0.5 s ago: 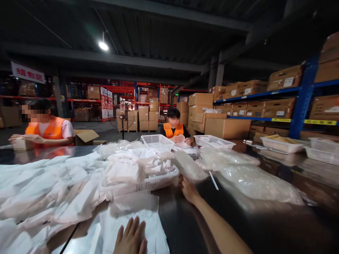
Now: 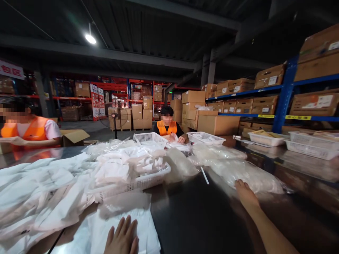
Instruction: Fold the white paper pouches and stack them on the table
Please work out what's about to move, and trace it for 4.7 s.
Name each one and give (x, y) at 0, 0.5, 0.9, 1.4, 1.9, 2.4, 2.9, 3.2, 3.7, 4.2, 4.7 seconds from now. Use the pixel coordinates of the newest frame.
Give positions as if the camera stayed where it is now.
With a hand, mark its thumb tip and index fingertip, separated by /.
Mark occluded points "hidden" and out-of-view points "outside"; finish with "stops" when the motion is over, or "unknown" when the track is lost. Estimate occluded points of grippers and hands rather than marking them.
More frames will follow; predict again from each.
clear plastic pack of translucent white items: (248, 176) (270, 219) outside (290, 252) outside outside outside outside (247, 253) (243, 244) (239, 242)
left hand: (130, 237)/(134, 221) (130, 236)/(134, 221) (128, 242)/(135, 228) (127, 243)/(137, 233) unknown
right hand: (240, 189)/(233, 187) outside outside/(277, 241) outside outside outside outside (202, 245)/(199, 226) outside/(203, 236) (199, 221)/(199, 225) (197, 228)/(201, 230)

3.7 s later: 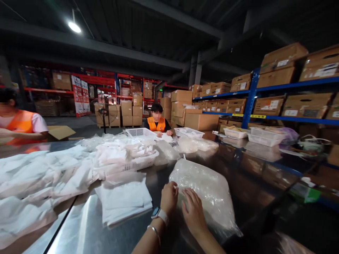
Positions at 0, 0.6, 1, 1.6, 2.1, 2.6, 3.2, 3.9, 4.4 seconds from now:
clear plastic pack of translucent white items: (203, 192) (201, 186) (200, 188) (201, 189) (199, 189) (197, 194) (198, 190) (197, 189) (194, 187)
left hand: (177, 189)/(178, 187) (173, 182)/(178, 186) (176, 192)/(179, 194) (177, 184)/(179, 187) (171, 182)/(173, 186) (172, 181)/(174, 184) (172, 182)/(172, 187) (169, 183)/(172, 187) (167, 183)/(170, 185)
right hand: (185, 203)/(181, 191) (178, 182)/(178, 184) (177, 187)/(179, 188) (177, 186)/(178, 186) (175, 183)/(180, 188) (182, 181)/(179, 180) (179, 181)/(181, 182) (181, 182)/(186, 187) (208, 184)/(206, 190)

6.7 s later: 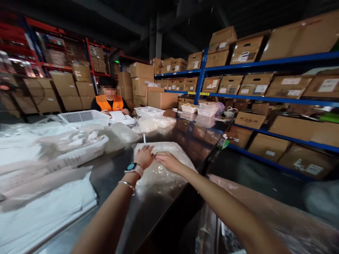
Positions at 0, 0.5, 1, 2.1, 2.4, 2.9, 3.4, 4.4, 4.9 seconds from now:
left hand: (152, 154)/(154, 148) (153, 159)/(154, 161) (150, 160)/(151, 161) (157, 163)/(155, 166) (156, 162)/(154, 169) (152, 161)/(151, 167) (151, 161)/(150, 165) (151, 160)/(151, 165) (147, 156)/(147, 161)
right hand: (157, 160)/(154, 160) (161, 163)/(155, 160) (149, 158)/(155, 159) (156, 156)/(161, 160) (156, 155)/(162, 159) (160, 148)/(156, 150) (157, 160)/(156, 162) (163, 157)/(163, 162) (173, 237)/(174, 239)

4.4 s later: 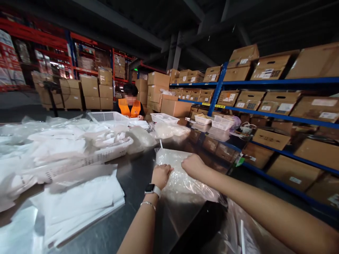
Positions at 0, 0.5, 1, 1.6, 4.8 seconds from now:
left hand: (172, 167)/(170, 172) (168, 163)/(166, 167) (167, 165)/(165, 166) (180, 170)/(187, 166) (182, 167)/(183, 165)
right hand: (185, 166)/(184, 170) (197, 253)/outside unknown

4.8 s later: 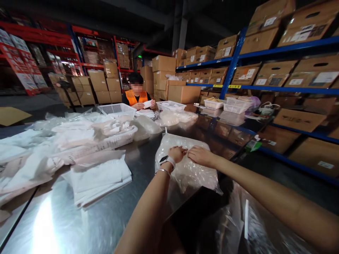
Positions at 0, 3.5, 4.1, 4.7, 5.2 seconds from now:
clear plastic pack of translucent white items: (185, 162) (178, 166) (181, 165) (178, 165) (178, 164)
left hand: (186, 152)/(187, 151) (207, 150)/(204, 150) (202, 152)/(209, 151) (204, 158)/(206, 162) (208, 153)/(206, 154)
right hand: (188, 157)/(189, 159) (200, 154)/(202, 159) (206, 154)/(203, 158) (205, 156)/(203, 156) (200, 153)/(201, 154)

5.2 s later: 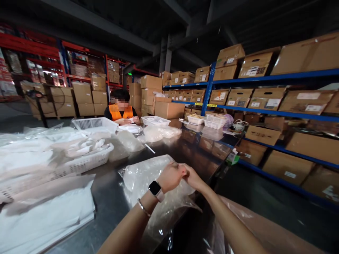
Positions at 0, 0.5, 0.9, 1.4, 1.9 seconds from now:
left hand: (184, 173)/(183, 173) (186, 176)/(185, 175) (178, 166)/(181, 164) (162, 167)/(169, 166) (163, 164)/(169, 164)
right hand: (177, 173)/(178, 173) (175, 170)/(175, 172) (178, 170)/(175, 171) (166, 164)/(171, 170) (172, 168)/(177, 170)

